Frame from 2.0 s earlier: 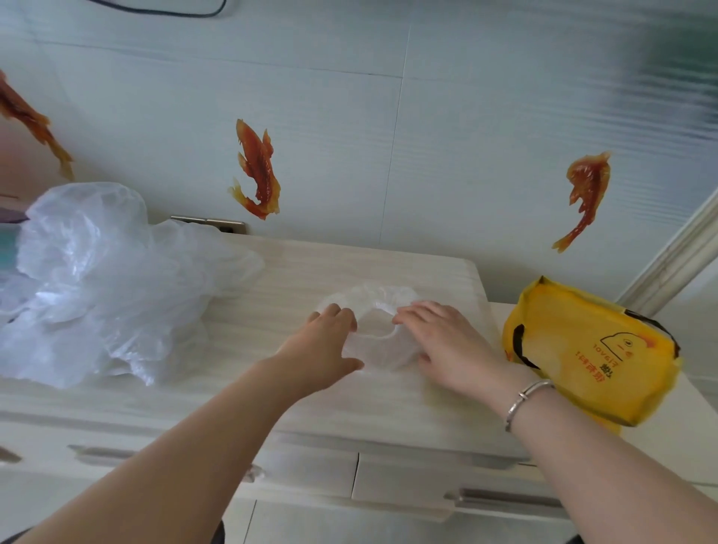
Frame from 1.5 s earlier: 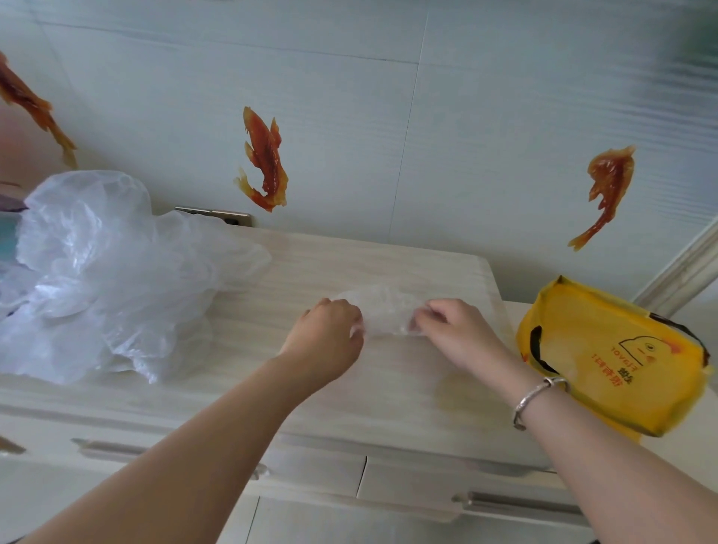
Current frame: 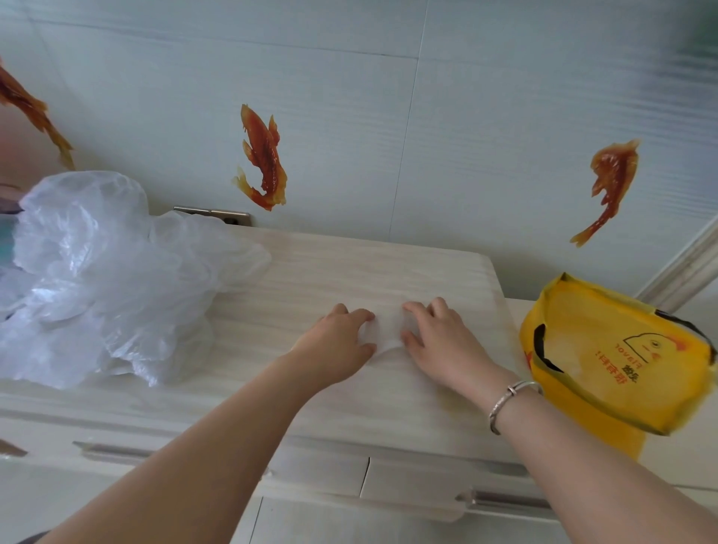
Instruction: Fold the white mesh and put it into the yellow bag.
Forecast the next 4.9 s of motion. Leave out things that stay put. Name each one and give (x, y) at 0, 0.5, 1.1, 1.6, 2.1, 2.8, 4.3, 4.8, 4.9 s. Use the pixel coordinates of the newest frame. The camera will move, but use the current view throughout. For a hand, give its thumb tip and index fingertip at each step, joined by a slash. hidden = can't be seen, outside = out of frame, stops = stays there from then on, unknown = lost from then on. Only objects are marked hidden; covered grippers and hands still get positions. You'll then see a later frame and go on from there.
white translucent mesh cover: (387, 331) (382, 341) (408, 344) (409, 326) (412, 325) (402, 329) (410, 326) stops
left hand: (375, 341)/(372, 311) (335, 333)/(332, 327) (359, 349)/(390, 323) (379, 356)/(393, 331) (390, 331)/(386, 348) (378, 337)/(369, 340) (377, 302)/(375, 293) (412, 331)/(399, 317) (411, 333)/(396, 318)
right hand: (403, 328)/(405, 308) (423, 349)/(406, 333) (422, 385)/(394, 366) (433, 333)/(426, 342) (438, 319)/(434, 304) (423, 331)/(412, 320) (428, 313)/(434, 298) (421, 315)/(419, 307) (422, 316)/(420, 307)

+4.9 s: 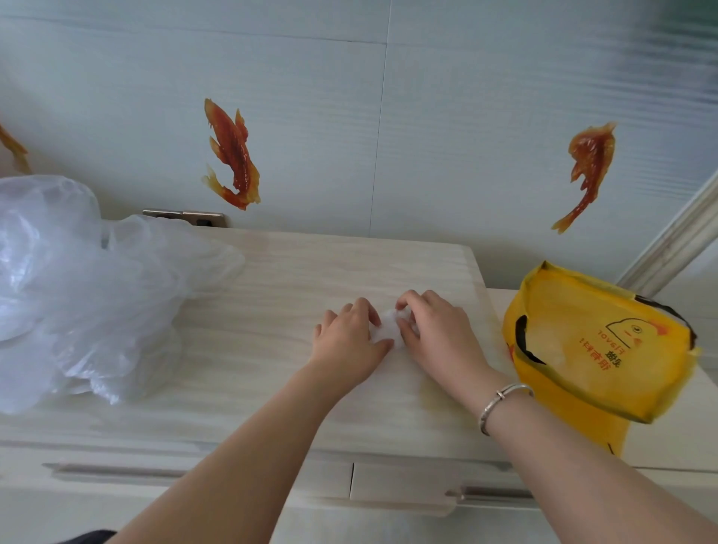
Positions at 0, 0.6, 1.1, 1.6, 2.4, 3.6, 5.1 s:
white translucent mesh cover: (388, 326) (384, 329) (451, 349) (583, 316) hidden hidden hidden
left hand: (391, 332)/(375, 316) (375, 298)/(349, 297) (470, 304)/(456, 317) (498, 283)/(510, 298) (524, 302)/(535, 324) (159, 351)/(170, 344) (413, 260)/(399, 291)
right hand: (401, 313)/(399, 304) (395, 314)/(411, 311) (467, 315)/(480, 308) (607, 304)/(585, 302) (561, 356)/(544, 345) (237, 350)/(224, 352) (459, 247)/(439, 260)

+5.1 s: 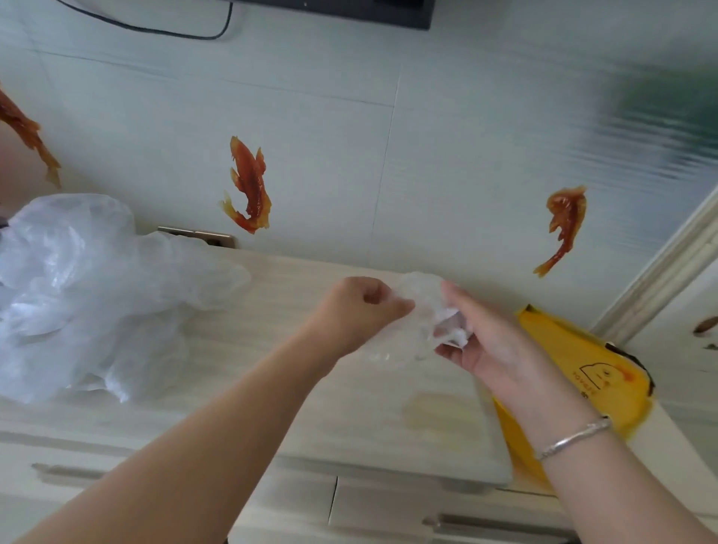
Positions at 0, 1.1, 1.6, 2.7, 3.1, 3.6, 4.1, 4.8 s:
white translucent mesh cover: (417, 317) (434, 362) (431, 323) (393, 324) (417, 322) (390, 365) (384, 369) (391, 368)
left hand: (405, 291)/(392, 317) (391, 270)/(402, 314) (385, 276)/(386, 287) (362, 266)/(364, 277) (358, 279)/(354, 291) (325, 354)/(323, 340) (367, 388)/(365, 332) (385, 409)/(377, 354)
right hand: (445, 282)/(428, 292) (464, 279)/(464, 305) (491, 270)/(476, 296) (415, 321)/(414, 329) (460, 296)/(447, 306) (416, 340)/(427, 324) (403, 385)/(406, 340) (419, 412)/(397, 360)

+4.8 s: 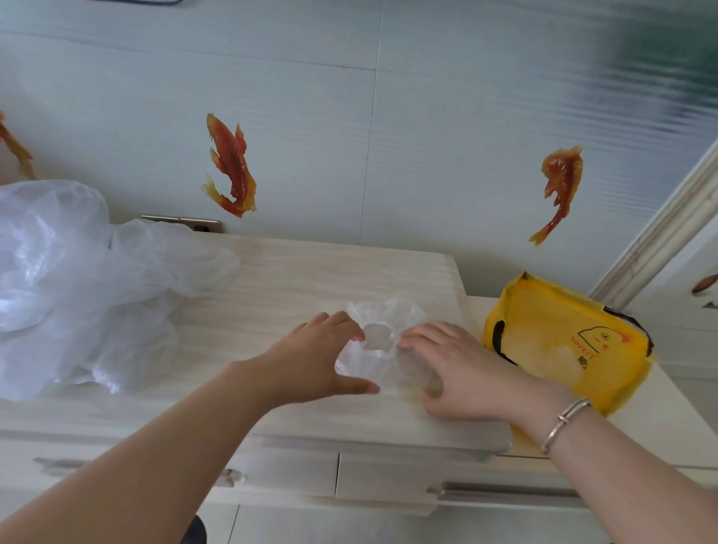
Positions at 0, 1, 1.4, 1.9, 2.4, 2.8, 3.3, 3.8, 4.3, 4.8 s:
white translucent mesh cover: (385, 343) (366, 332) (379, 326) (361, 331) (354, 333) (370, 340) (379, 338) (385, 340) (377, 339) (385, 338)
left hand: (380, 384)/(371, 330) (315, 318)/(310, 322) (348, 323)/(360, 313) (346, 333)/(348, 310) (305, 330)/(292, 319) (330, 369)/(318, 372) (341, 369)/(372, 343) (364, 351)/(362, 366) (362, 344)/(357, 348) (364, 346)/(380, 337)
right hand: (416, 385)/(392, 336) (403, 313)/(413, 318) (410, 317)/(410, 311) (375, 339)/(379, 301) (403, 324)/(389, 302) (383, 388)/(360, 349) (394, 367)/(379, 366) (403, 335)/(406, 346) (393, 343)/(383, 337) (391, 351)/(383, 330)

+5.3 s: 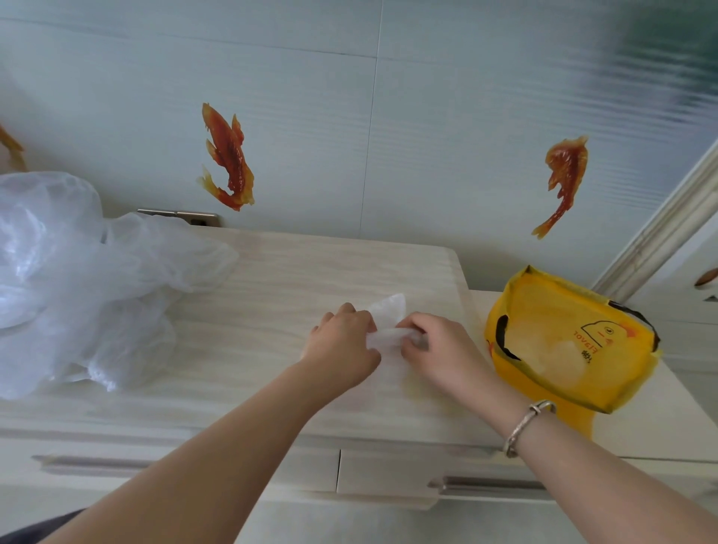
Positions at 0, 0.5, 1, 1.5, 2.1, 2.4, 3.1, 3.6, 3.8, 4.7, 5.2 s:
white translucent mesh cover: (389, 325) (380, 327) (386, 327) (411, 302) (523, 304) (536, 334) hidden hidden hidden hidden hidden
white translucent mesh cover: hidden hidden hidden hidden hidden hidden hidden hidden hidden (199, 287) (264, 318)
left hand: (371, 346)/(372, 332) (355, 337)/(361, 355) (367, 327)/(375, 320) (394, 285)/(385, 298) (479, 296)/(474, 295) (512, 314)/(516, 332) (465, 305)/(475, 307) (213, 304)/(222, 300) (149, 325)/(152, 320) (182, 292)/(210, 262) (232, 337)/(230, 288)
right hand: (404, 337)/(393, 335) (393, 311)/(393, 317) (383, 317)/(396, 315) (427, 287)/(438, 282) (548, 321)/(529, 314) (550, 338)/(524, 320) (532, 306)/(507, 291) (304, 307)/(281, 304) (230, 329)/(210, 323) (222, 285)/(229, 256) (296, 270)/(296, 271)

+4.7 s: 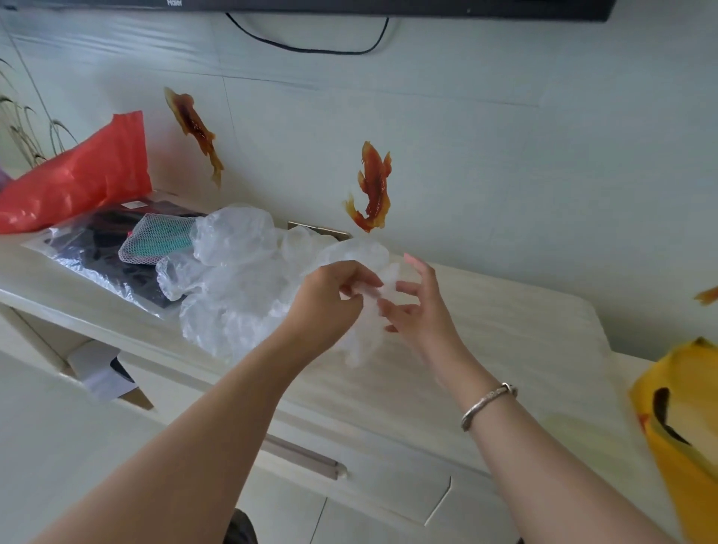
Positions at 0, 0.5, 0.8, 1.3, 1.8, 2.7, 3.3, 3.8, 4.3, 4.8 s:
white translucent mesh cover: (365, 297) (407, 334) (421, 334) (508, 331) (540, 315) (551, 322) (591, 383) (557, 327) (533, 319) (542, 318)
crumpled white translucent mesh cover: hidden (360, 335) (374, 342) stops
left hand: (353, 299)/(379, 278) (375, 346)/(376, 302) (390, 311)/(387, 289) (503, 304)/(503, 311) (498, 296)/(505, 307) (528, 304)/(545, 316) (614, 321)/(552, 327) (524, 292)/(525, 297) (498, 288)/(496, 290) (487, 275)/(486, 277)
right hand: (380, 298)/(391, 275) (442, 297)/(443, 298) (458, 300)/(457, 299) (550, 308)/(553, 305) (587, 315)/(584, 314) (576, 313)/(564, 314) (612, 311)/(631, 332) (598, 317)/(566, 332) (584, 308)/(556, 322) (607, 308)/(600, 315)

